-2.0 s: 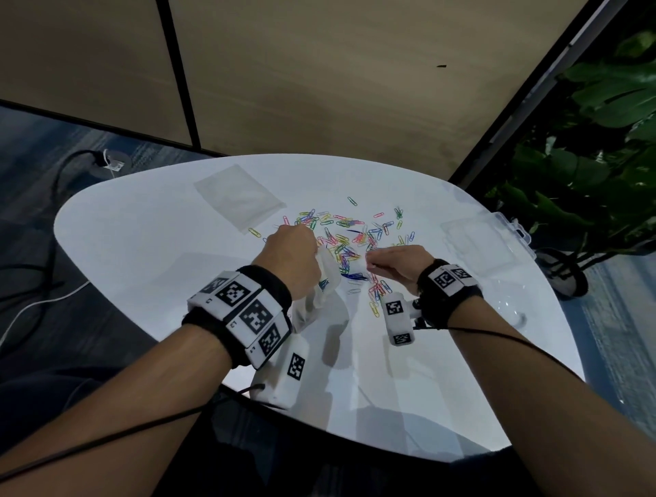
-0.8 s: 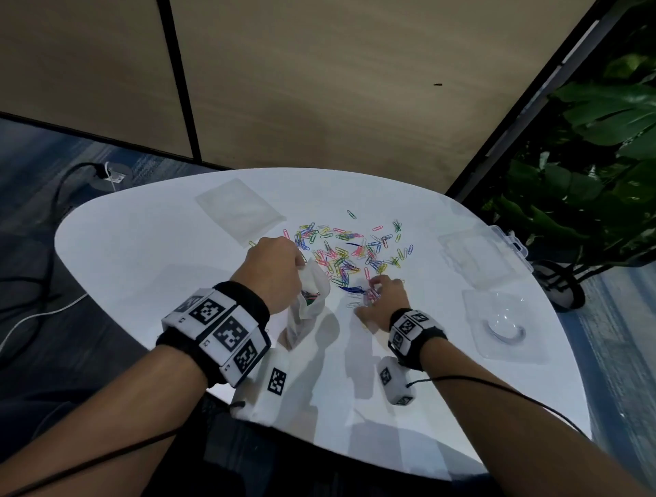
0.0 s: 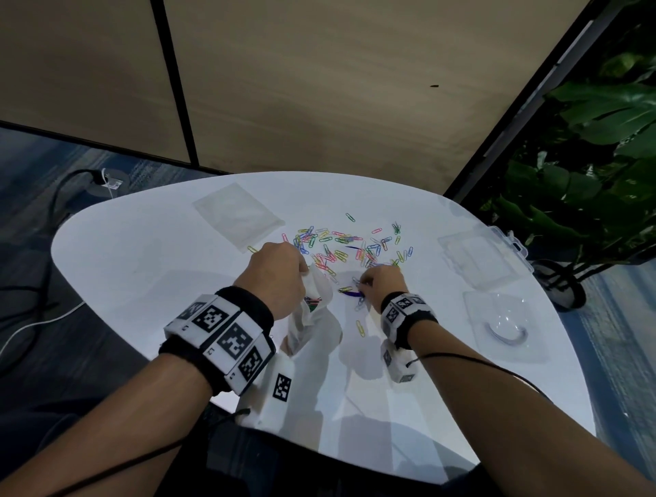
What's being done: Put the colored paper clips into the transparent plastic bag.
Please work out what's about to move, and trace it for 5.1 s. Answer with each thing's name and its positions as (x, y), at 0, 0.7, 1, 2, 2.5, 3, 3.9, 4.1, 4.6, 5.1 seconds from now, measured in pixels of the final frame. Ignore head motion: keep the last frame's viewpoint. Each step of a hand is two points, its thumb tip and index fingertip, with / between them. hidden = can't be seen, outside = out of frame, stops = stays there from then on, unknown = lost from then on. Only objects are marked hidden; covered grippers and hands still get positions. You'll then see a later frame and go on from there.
transparent plastic bag: (309, 305) (321, 314) (312, 301) (297, 294) (298, 293) (283, 290) (289, 289) (291, 290) (293, 293) (291, 307)
left hand: (291, 272)/(306, 269) (318, 274)/(330, 278) (295, 265)/(313, 264) (284, 259)/(304, 262) (283, 259)/(302, 261) (265, 254)/(282, 253) (271, 256)/(289, 257) (277, 257)/(292, 257) (282, 259)/(297, 259) (290, 264)/(304, 265)
right hand: (365, 283)/(363, 287) (335, 286)/(329, 277) (356, 260)/(334, 257) (332, 261)/(331, 255) (343, 245)/(339, 246) (315, 250)/(301, 244) (359, 256)/(365, 252) (352, 267)/(351, 266) (360, 256)/(354, 250) (311, 284)/(300, 285)

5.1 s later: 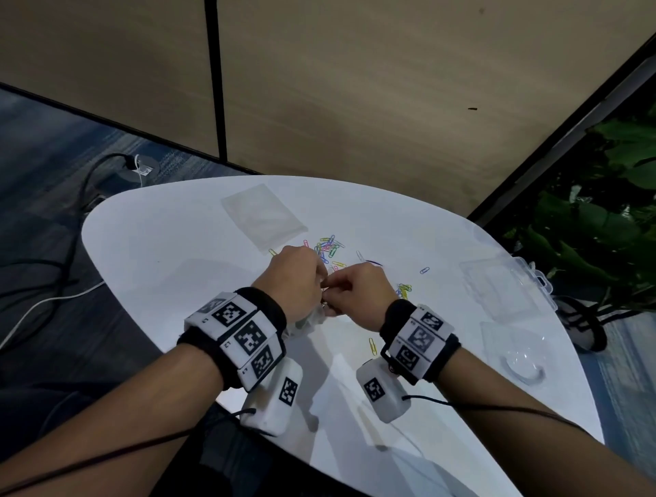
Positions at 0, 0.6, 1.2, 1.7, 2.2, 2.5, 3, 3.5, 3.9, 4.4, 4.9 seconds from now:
transparent plastic bag: (310, 319) (312, 302) (325, 309) (333, 314) (317, 338) (312, 317) (284, 319) (283, 317) (286, 320) (276, 324) (256, 292)
left hand: (314, 275)/(328, 277) (301, 268)/(316, 263) (314, 279)/(329, 278) (320, 286)/(335, 287) (328, 293)/(344, 303) (304, 280)/(318, 286) (271, 280)/(287, 282) (270, 278)/(285, 283) (277, 282)/(293, 283) (279, 274)/(292, 277) (236, 256)/(253, 259)
right hand: (332, 297)/(320, 296) (417, 280)/(427, 264) (386, 310)/(378, 312) (376, 283)/(369, 281) (345, 316)/(328, 309) (388, 376)/(401, 358) (367, 334)/(391, 321) (357, 292)/(352, 282) (358, 290)/(359, 296) (298, 291)/(292, 282) (335, 258)/(354, 247)

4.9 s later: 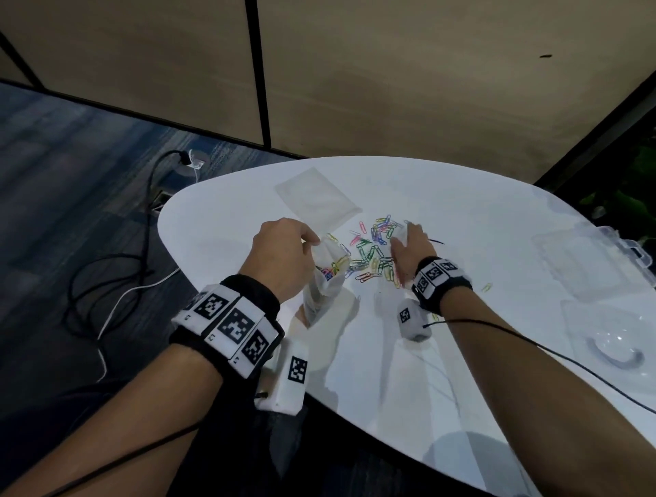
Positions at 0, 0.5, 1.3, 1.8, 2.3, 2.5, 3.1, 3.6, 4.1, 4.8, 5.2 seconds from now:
transparent plastic bag: (325, 277) (321, 276) (317, 294) (321, 278) (313, 277) (304, 274) (299, 276) (309, 277) (304, 295) (300, 275) (305, 277)
colored paper clips: (373, 254) (362, 260) (337, 280) (370, 279) (370, 279) (350, 265) (403, 271) (400, 280) (412, 269) (412, 269) (388, 279)
left hand: (303, 242)/(319, 244) (302, 239)/(319, 241) (309, 243)/(324, 245) (306, 242)/(321, 244) (291, 239)/(306, 241) (279, 238)/(295, 240) (273, 237)/(289, 240) (291, 241)/(307, 244) (300, 246)/(314, 247) (276, 241)/(293, 239) (283, 243)/(299, 242)
right hand: (393, 239)/(412, 225) (377, 246)/(373, 247) (327, 264)/(322, 264) (346, 264)/(348, 258) (358, 217)/(350, 218) (355, 243)/(359, 237) (367, 292)/(350, 267) (393, 247)/(393, 246) (316, 258)/(309, 269) (342, 266)/(330, 246) (395, 281)/(385, 263)

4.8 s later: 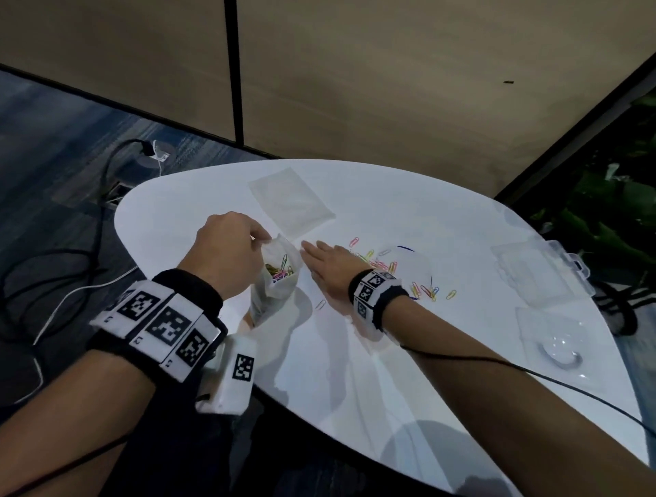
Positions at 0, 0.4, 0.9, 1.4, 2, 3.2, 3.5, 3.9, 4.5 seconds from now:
transparent plastic bag: (274, 279) (279, 280) (296, 280) (290, 293) (284, 278) (292, 297) (296, 277) (294, 278) (314, 283)
colored paper clips: (387, 271) (362, 285) (371, 290) (406, 286) (357, 297) (418, 290) (418, 290) (401, 291) (393, 306)
left hand: (250, 242)/(268, 241) (258, 245)/(275, 244) (280, 248)/(296, 247) (287, 248)/(304, 244) (268, 243)/(284, 240) (293, 250)/(306, 250) (281, 247)/(294, 239) (279, 246)/(293, 239) (304, 250)/(317, 248)
right hand: (316, 270)/(304, 249) (367, 286)/(358, 268) (357, 245)/(354, 245) (310, 258)/(297, 261) (348, 260)/(347, 242) (315, 266)/(306, 262) (342, 250)/(323, 248) (353, 327)/(342, 294) (404, 290)/(400, 291)

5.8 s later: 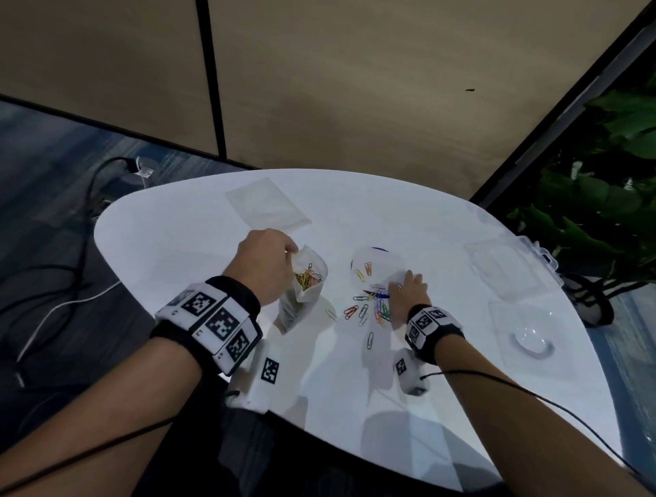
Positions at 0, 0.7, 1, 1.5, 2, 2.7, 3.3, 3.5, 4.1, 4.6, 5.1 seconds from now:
transparent plastic bag: (302, 284) (295, 289) (303, 290) (310, 290) (250, 257) (226, 260) (290, 283) (295, 285) (300, 295) (302, 283) (305, 284)
colored paper clips: (372, 305) (355, 315) (366, 319) (379, 327) (379, 327) (360, 319) (353, 317) (355, 326) (355, 327) (361, 332) (366, 337)
left hand: (284, 253)/(294, 249) (273, 256)/(286, 259) (293, 257)/(298, 264) (304, 257)/(312, 263) (217, 216)/(232, 221) (205, 224)/(217, 230) (279, 246)/(289, 254) (285, 250)/(296, 258) (301, 252)/(312, 259) (286, 248)/(297, 251) (289, 254)/(302, 255)
right hand: (388, 292)/(406, 277) (373, 321)/(361, 304) (373, 296)/(373, 301) (329, 261)/(328, 260) (323, 226)/(307, 225) (319, 303)/(320, 271) (363, 336)/(349, 314) (367, 320)/(364, 322) (316, 274)/(314, 269) (336, 332)/(321, 306) (380, 355)/(363, 309)

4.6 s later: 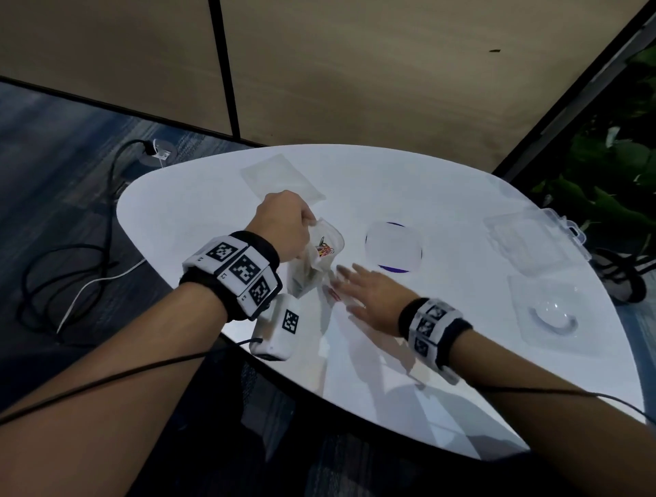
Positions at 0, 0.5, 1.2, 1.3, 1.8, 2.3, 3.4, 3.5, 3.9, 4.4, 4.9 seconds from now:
transparent plastic bag: (316, 255) (319, 257) (316, 259) (319, 260) (316, 264) (297, 258) (298, 272) (297, 271) (292, 270) (275, 261) (284, 262)
colored paper clips: (375, 304) (380, 309) (378, 308) (377, 309) (377, 309) (361, 305) (374, 316) (373, 312) (303, 249) (272, 252) (284, 259)
left hand: (299, 221)/(311, 224) (302, 227)/(316, 228) (302, 227)/(316, 228) (305, 228)/(318, 230) (307, 225)/(318, 230) (275, 230)/(289, 227) (287, 235)/(299, 244) (287, 235)/(298, 243) (278, 232)/(292, 239) (253, 227)/(264, 233) (268, 233)/(280, 234)
right hand: (350, 305)/(336, 279) (394, 328)/(378, 282) (386, 291)/(380, 295) (381, 276)/(379, 274) (346, 233)/(331, 228) (376, 335)/(357, 301) (372, 313)/(371, 308) (373, 306)/(372, 301) (313, 251)/(312, 246) (324, 261)/(307, 248) (399, 339)/(371, 302)

